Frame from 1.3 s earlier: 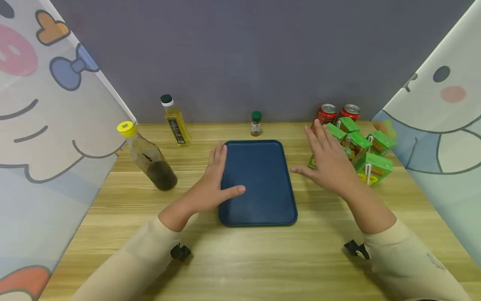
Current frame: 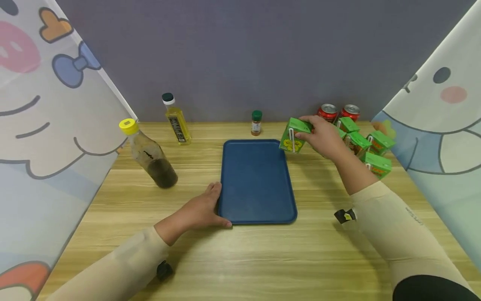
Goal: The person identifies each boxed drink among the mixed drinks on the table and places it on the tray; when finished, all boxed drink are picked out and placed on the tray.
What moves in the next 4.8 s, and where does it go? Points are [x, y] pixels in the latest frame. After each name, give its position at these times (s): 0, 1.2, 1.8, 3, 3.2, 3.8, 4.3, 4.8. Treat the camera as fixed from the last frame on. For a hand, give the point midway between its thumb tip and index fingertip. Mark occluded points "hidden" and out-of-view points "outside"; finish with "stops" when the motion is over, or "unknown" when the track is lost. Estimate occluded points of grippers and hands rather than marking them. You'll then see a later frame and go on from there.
green juice box: [295, 135] [239, 141] stops
green juice box: [377, 166] [377, 166] [377, 166] [370, 170] [365, 170] [316, 145] [277, 138] [270, 140]
right hand: [298, 126] [236, 130] [295, 104] [380, 166] [375, 165] [323, 138] [282, 131] [273, 133]

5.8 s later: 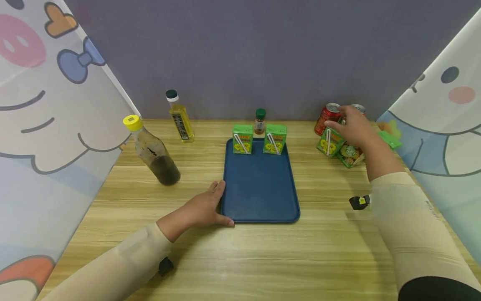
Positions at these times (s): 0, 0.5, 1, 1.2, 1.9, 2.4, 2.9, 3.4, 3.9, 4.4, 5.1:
green juice box: [331, 141] [329, 140] [310, 136] [297, 139] [244, 160] stops
green juice box with fruit picture: [350, 155] [350, 155] [350, 155] [350, 155] [350, 155] [350, 155] [350, 155] [350, 155] [356, 151] [347, 138] [283, 155]
right hand: [335, 112] [335, 126] [311, 122] [295, 128] [238, 153] [236, 154] [291, 115] [369, 124] [370, 141] [354, 132] [286, 146]

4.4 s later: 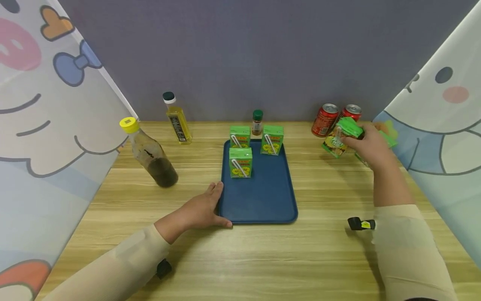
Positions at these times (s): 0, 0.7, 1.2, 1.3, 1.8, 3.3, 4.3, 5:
green juice box with fruit picture: [342, 137] [279, 155] [274, 160] stops
green juice box: [340, 132] [340, 132] [340, 132] [340, 132] [340, 132] [331, 121] [249, 176] [243, 192]
right hand: [350, 132] [283, 147] [276, 154] [275, 154] [332, 103] [341, 114] [250, 176] [243, 194]

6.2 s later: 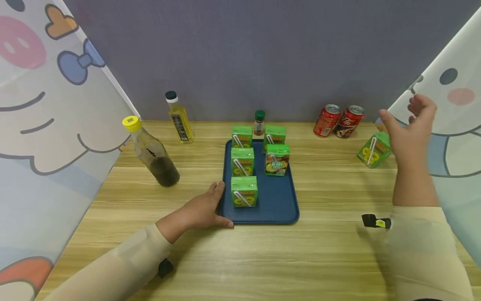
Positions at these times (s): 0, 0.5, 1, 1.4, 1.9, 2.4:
green juice box: [375, 150] [375, 150] [373, 139] [371, 129] [321, 140] [288, 181]
right hand: [406, 100] [404, 133] unknown

